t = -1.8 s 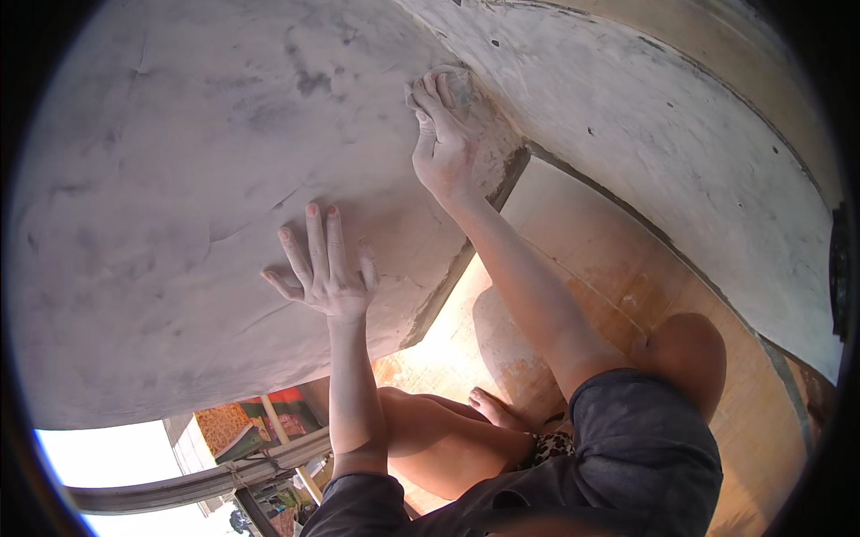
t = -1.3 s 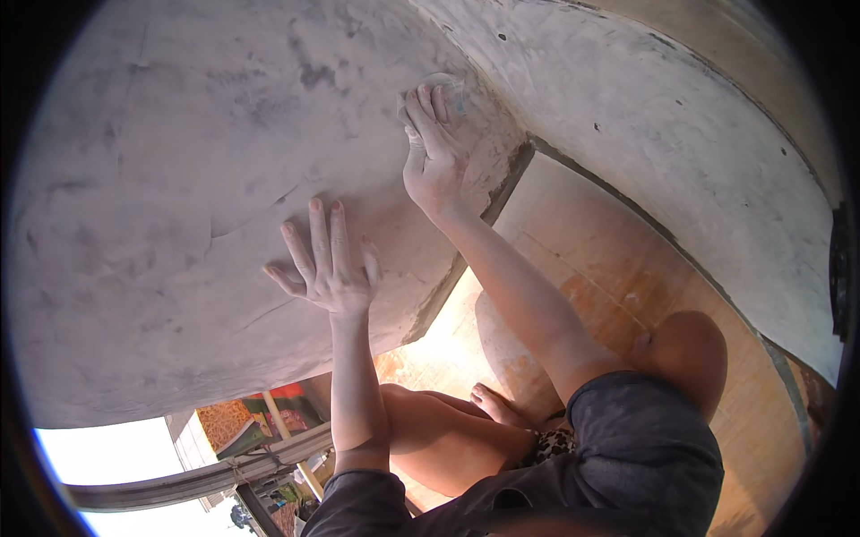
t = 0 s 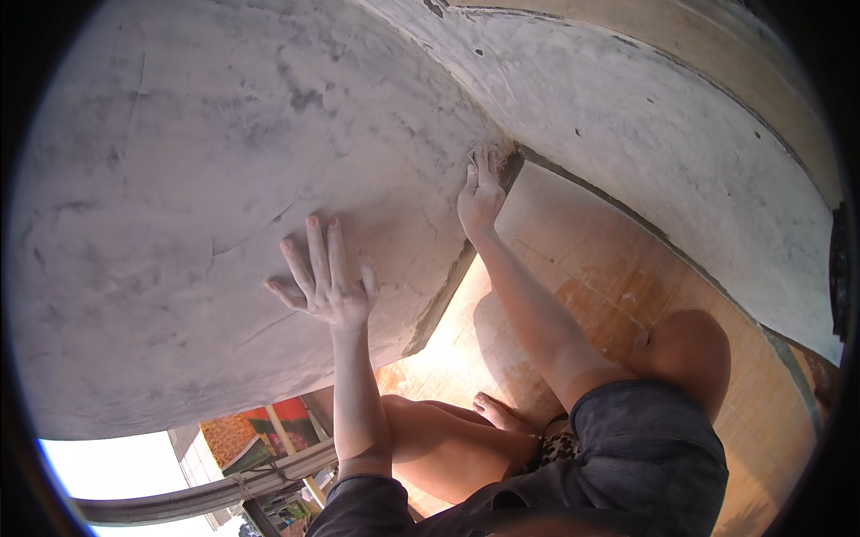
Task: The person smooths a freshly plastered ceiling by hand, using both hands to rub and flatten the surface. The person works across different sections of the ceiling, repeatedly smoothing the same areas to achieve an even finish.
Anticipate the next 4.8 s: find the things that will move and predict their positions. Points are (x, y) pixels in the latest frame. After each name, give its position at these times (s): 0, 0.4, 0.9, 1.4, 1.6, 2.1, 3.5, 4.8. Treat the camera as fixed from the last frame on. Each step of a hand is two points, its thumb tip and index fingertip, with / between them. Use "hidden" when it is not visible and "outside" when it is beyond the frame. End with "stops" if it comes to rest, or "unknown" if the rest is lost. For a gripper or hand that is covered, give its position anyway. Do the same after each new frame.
folded gray sandpaper: (489, 160) (489, 158) (496, 161) (486, 154) (455, 109) (438, 108) (486, 161) (466, 113)
right hand: (473, 163)/(474, 145) (476, 163)/(476, 146) (481, 162)/(484, 144) (472, 158)/(470, 142) (444, 126)/(441, 106) (429, 130)/(425, 110) (470, 160)/(478, 139) (463, 137)/(464, 111)

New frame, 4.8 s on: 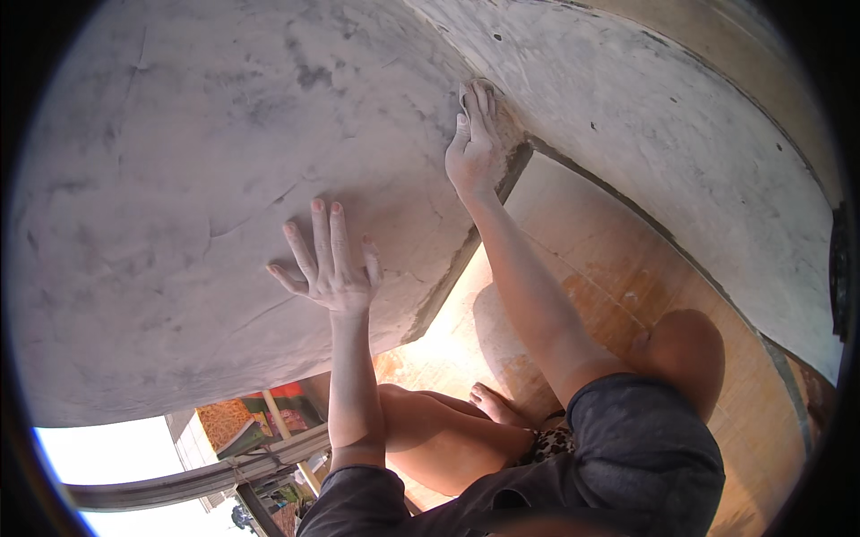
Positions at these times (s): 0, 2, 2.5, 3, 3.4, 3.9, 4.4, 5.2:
folded gray sandpaper: (477, 99) (505, 142) (509, 141) (483, 96) (465, 94) (483, 109) (501, 124) (494, 116)
right hand: (473, 123)/(474, 98) (505, 142)/(506, 135) (517, 128)/(521, 123) (482, 107)/(478, 89) (471, 116)/(461, 101) (488, 118)/(477, 106) stops

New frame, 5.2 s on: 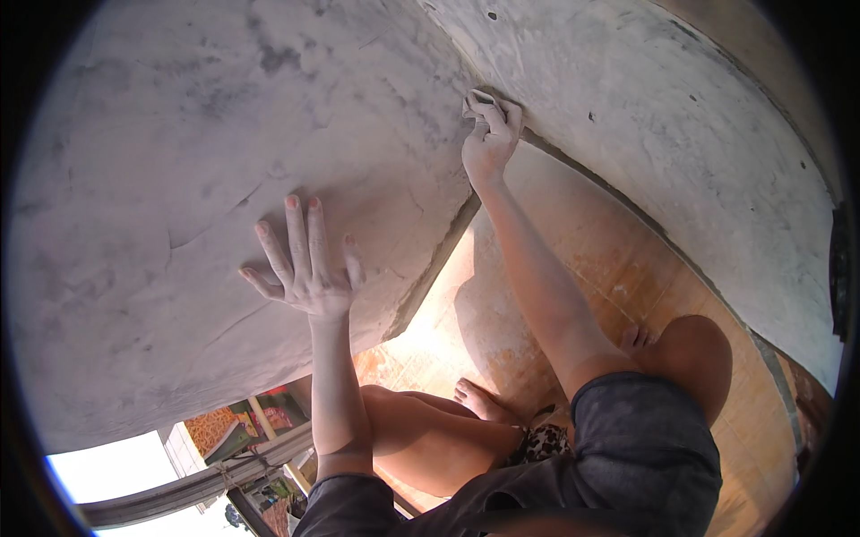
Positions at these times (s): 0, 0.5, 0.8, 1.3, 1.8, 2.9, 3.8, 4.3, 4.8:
folded gray sandpaper: (480, 103) (455, 73) (485, 113) (456, 78) (461, 95) (462, 82) (486, 108) (485, 111) (476, 108)
right hand: (475, 106)/(462, 95) (467, 106)/(457, 94) (477, 119)/(468, 104) (473, 107)/(461, 99) (471, 106)/(461, 100) (474, 111)/(464, 101) (480, 115)/(471, 105) (467, 113)/(474, 92) (451, 109)/(463, 85)

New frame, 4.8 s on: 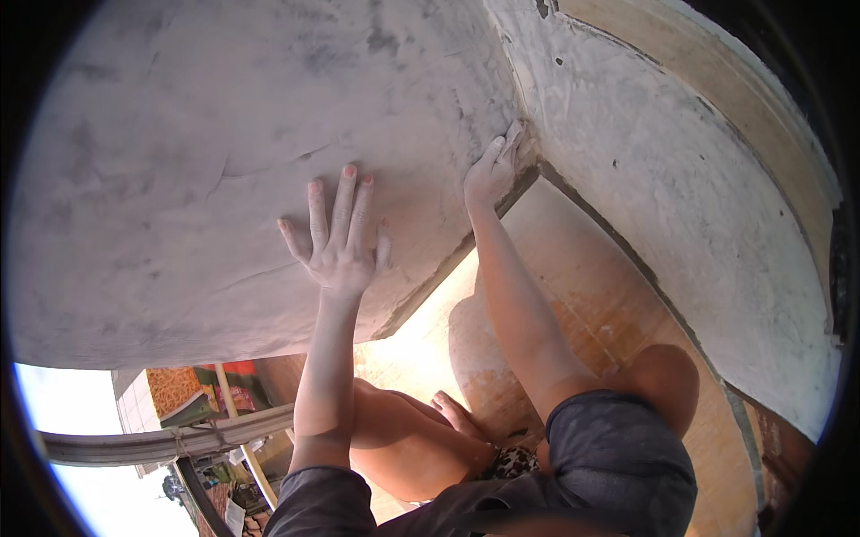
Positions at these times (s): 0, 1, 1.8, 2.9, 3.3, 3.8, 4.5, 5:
folded gray sandpaper: (515, 137) (501, 194) (435, 138) (420, 161) (422, 178) (435, 161) (444, 163) (431, 196)
left hand: (377, 214)/(362, 178) (373, 214)/(359, 178) (381, 218)/(360, 176) (373, 229)/(358, 186) stops
right hand: (493, 132)/(506, 114) (496, 177)/(509, 167) (419, 168)/(430, 131) (400, 173)/(408, 134) (402, 182)/(409, 146) (416, 174)/(427, 138) (423, 179)/(438, 141) (416, 191)/(426, 154)

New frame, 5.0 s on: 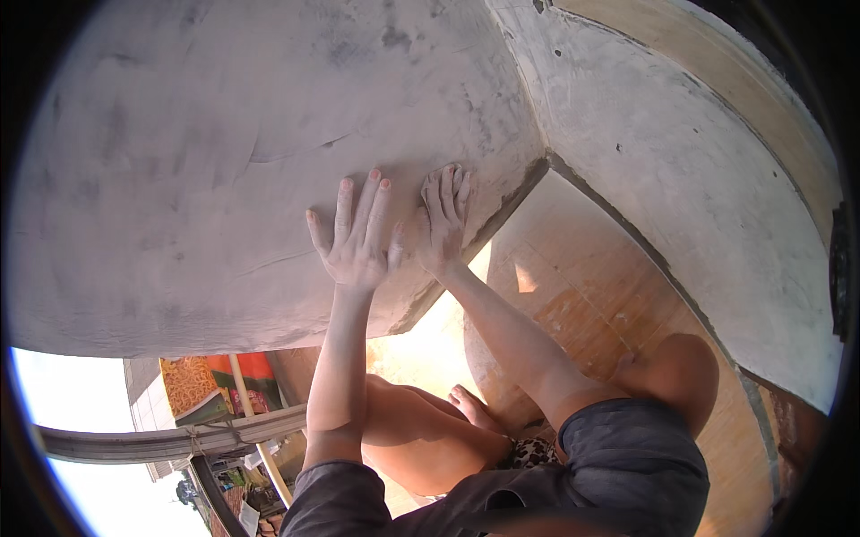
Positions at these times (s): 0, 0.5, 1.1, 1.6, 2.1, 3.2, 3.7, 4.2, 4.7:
folded gray sandpaper: (445, 187) (425, 186) (435, 73) (437, 60) (433, 66) (419, 191) (432, 183) (431, 172) (439, 134)
right hand: (430, 182)/(439, 147) (407, 190)/(413, 152) (411, 117)/(420, 79) (409, 112)/(423, 75) (410, 122)/(418, 85) (399, 192)/(405, 154) (410, 172)/(420, 130) (411, 178)/(418, 142) (418, 147)/(428, 109)

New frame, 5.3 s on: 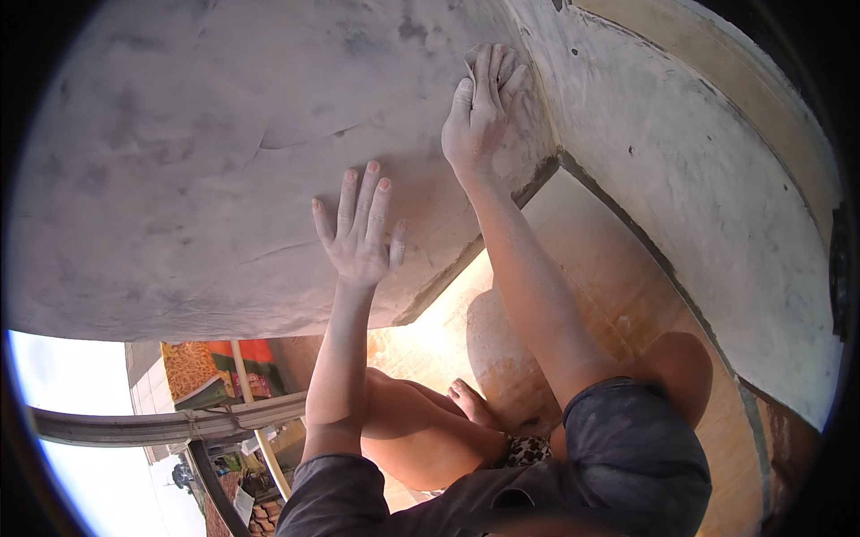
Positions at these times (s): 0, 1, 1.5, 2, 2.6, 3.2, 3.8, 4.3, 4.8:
folded gray sandpaper: (493, 68) (487, 83) (488, 120) (460, 161) (465, 158) (512, 110) (493, 131) (501, 176) (488, 156)
right hand: (457, 109)/(472, 77) (460, 120)/(477, 89) (462, 143)/(478, 111) (444, 161)/(456, 130) (452, 161)/(465, 129) (486, 138)/(503, 114) (473, 146)/(486, 116) (485, 169)/(502, 143) (479, 160)/(496, 137)

